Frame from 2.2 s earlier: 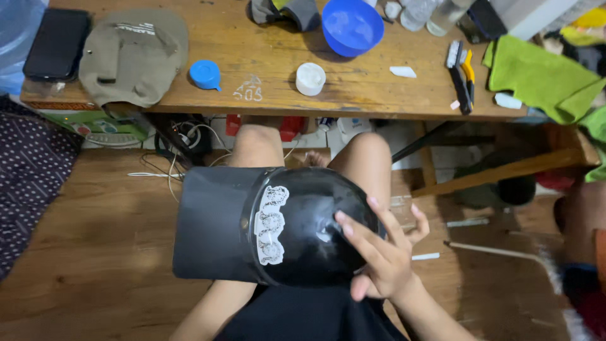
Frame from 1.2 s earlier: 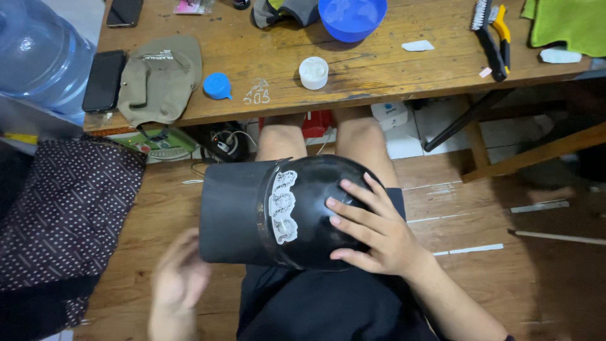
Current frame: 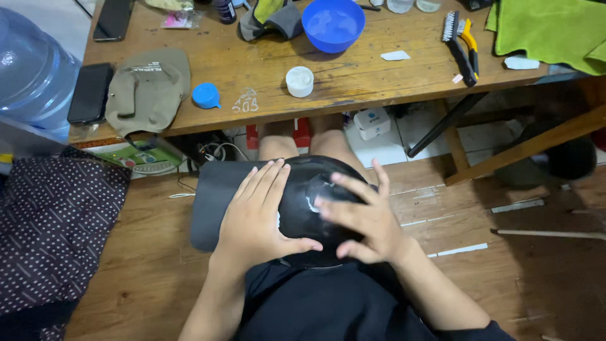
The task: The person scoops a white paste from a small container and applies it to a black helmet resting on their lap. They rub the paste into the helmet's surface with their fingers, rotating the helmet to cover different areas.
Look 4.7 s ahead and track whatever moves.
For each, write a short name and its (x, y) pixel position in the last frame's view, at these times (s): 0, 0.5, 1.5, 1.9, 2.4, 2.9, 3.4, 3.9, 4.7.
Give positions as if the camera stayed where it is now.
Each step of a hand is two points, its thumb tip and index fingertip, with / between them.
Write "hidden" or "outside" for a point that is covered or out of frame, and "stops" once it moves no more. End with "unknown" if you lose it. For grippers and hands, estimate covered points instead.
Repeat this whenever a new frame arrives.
black helmet with visor: (294, 208) (291, 219) (291, 229) (283, 218) (279, 219) (278, 215) (276, 216) (275, 228) (284, 225)
left hand: (321, 249)/(287, 168) (320, 264)/(285, 178) (315, 242)/(280, 171) (303, 218)/(275, 162) (231, 269)/(249, 267) (264, 298)/(262, 292) (258, 276)/(262, 263) (260, 326)/(260, 323) (281, 208)/(272, 176)
right hand: (338, 253)/(319, 213) (354, 233)/(336, 188) (364, 223)/(334, 165) (345, 229)/(315, 162) (356, 230)/(327, 177) (359, 252)/(325, 180) (354, 262)/(326, 183) (336, 256)/(324, 188) (334, 259)/(335, 185)

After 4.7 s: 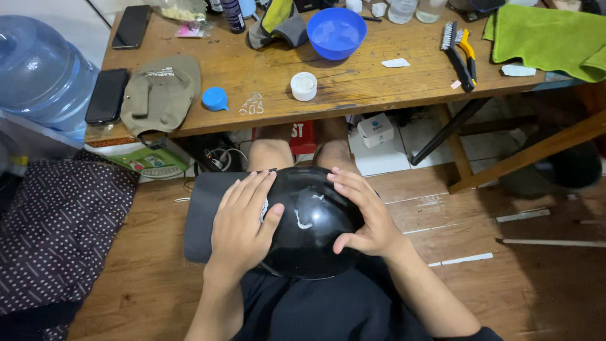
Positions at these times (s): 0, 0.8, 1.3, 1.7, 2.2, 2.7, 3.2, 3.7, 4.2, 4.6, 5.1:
black helmet with visor: (284, 221) (280, 207) (292, 179) (319, 175) (321, 176) (317, 177) (317, 178) (312, 178) stops
left hand: (282, 205)/(274, 175) (313, 246)/(272, 169) (319, 223)/(281, 145) (348, 210)/(317, 139) (351, 204)/(320, 136) (344, 207)/(322, 137) (346, 205)/(322, 138) (342, 208)/(318, 138) (341, 208)/(318, 137) (341, 208)/(312, 135) (341, 210)/(303, 129)
right hand: (332, 254)/(334, 182) (337, 251)/(331, 185) (345, 233)/(342, 164) (366, 202)/(374, 145) (366, 194)/(373, 135) (357, 191)/(372, 133) (357, 193)/(372, 132) (353, 216)/(327, 169) (364, 208)/(332, 150) (362, 229)/(336, 166) (357, 237)/(331, 172)

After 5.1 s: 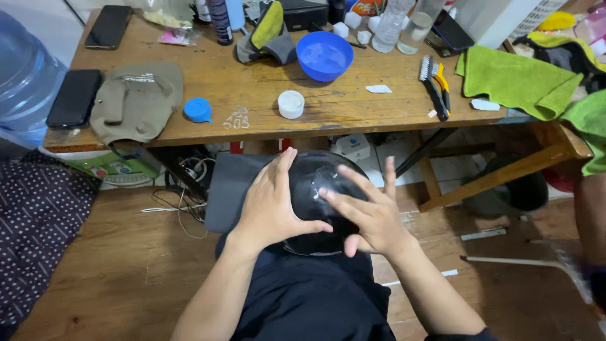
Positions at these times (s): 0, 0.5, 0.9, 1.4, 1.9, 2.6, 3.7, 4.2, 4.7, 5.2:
black helmet with visor: (296, 200) (296, 201) (295, 200) (294, 203) (293, 204) (293, 206) (290, 206) stops
left hand: (326, 232)/(292, 148) (327, 233)/(293, 148) (328, 233)/(295, 149) (328, 236)/(294, 152) (327, 243)/(294, 157) (328, 245)/(295, 163) (322, 246)/(291, 161) (324, 245)/(292, 160) (322, 240)/(289, 156) (319, 250)/(291, 165)
right hand: (344, 262)/(320, 194) (350, 258)/(328, 184) (340, 253)/(319, 189) (353, 260)/(341, 180) (347, 258)/(324, 187) (347, 262)/(317, 201) (349, 228)/(315, 182) (360, 236)/(318, 195) (340, 239)/(307, 192) (365, 245)/(324, 199)

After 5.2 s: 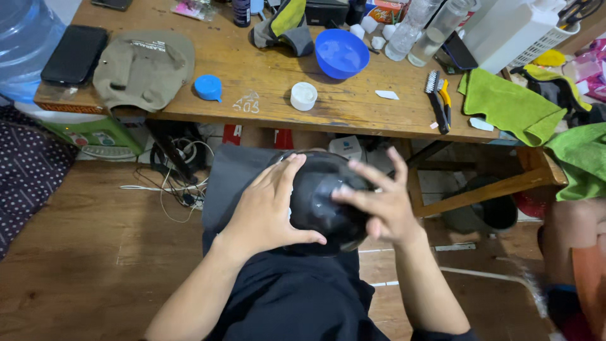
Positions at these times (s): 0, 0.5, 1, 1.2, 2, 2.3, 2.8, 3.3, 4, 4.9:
black helmet with visor: (295, 199) (295, 198) (296, 201) (296, 198) (296, 199) (296, 197) (297, 201) (306, 210) (309, 219) (294, 197)
left hand: (320, 242)/(303, 156) (321, 246)/(303, 159) (321, 247)/(303, 159) (320, 245)/(303, 157) (321, 242)/(303, 157) (320, 242)/(302, 157) (321, 241)/(301, 158) (327, 259)/(311, 169) (323, 281)/(309, 183) (335, 243)/(296, 161)
right hand: (370, 241)/(333, 192) (349, 254)/(321, 194) (352, 274)/(319, 221) (344, 255)/(322, 194) (343, 254)/(322, 193) (360, 249)/(332, 187) (339, 269)/(311, 209) (365, 287)/(336, 229) (383, 304)/(343, 238) (364, 257)/(339, 202)

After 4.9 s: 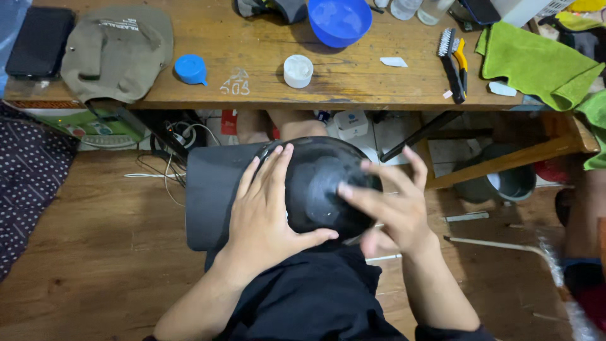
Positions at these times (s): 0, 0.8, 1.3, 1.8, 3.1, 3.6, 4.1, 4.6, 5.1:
black helmet with visor: (289, 192) (280, 199) (282, 201) (282, 203) (278, 205) (277, 202) (280, 206) (278, 210) (273, 212)
left hand: (337, 237)/(289, 152) (327, 253)/(283, 166) (325, 248)/(282, 167) (326, 252)/(283, 169) (324, 252)/(283, 170) (323, 250)/(283, 171) (323, 251)/(282, 174) (301, 267)/(272, 165) (292, 274)/(273, 161)
right hand: (366, 258)/(338, 195) (345, 265)/(319, 193) (338, 285)/(309, 216) (368, 284)/(328, 215) (373, 241)/(328, 177) (358, 291)/(322, 226) (352, 296)/(310, 228) (338, 299)/(292, 236) (328, 274)/(283, 219)

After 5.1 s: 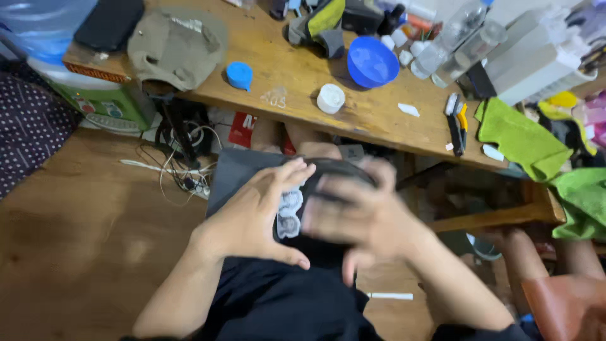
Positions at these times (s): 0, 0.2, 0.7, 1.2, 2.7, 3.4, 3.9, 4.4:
left hand: (303, 270)/(306, 164) (302, 267)/(306, 163) (292, 263)/(303, 167) (294, 263)/(303, 167) (273, 235)/(281, 152) (278, 238)/(282, 160) (290, 243)/(291, 164) (293, 244)/(293, 168)
right hand: (345, 271)/(308, 216) (349, 263)/(310, 207) (343, 274)/(306, 214) (334, 272)/(306, 209) (353, 262)/(299, 208) (354, 264)/(317, 201) (347, 269)/(328, 200) (347, 287)/(334, 220)

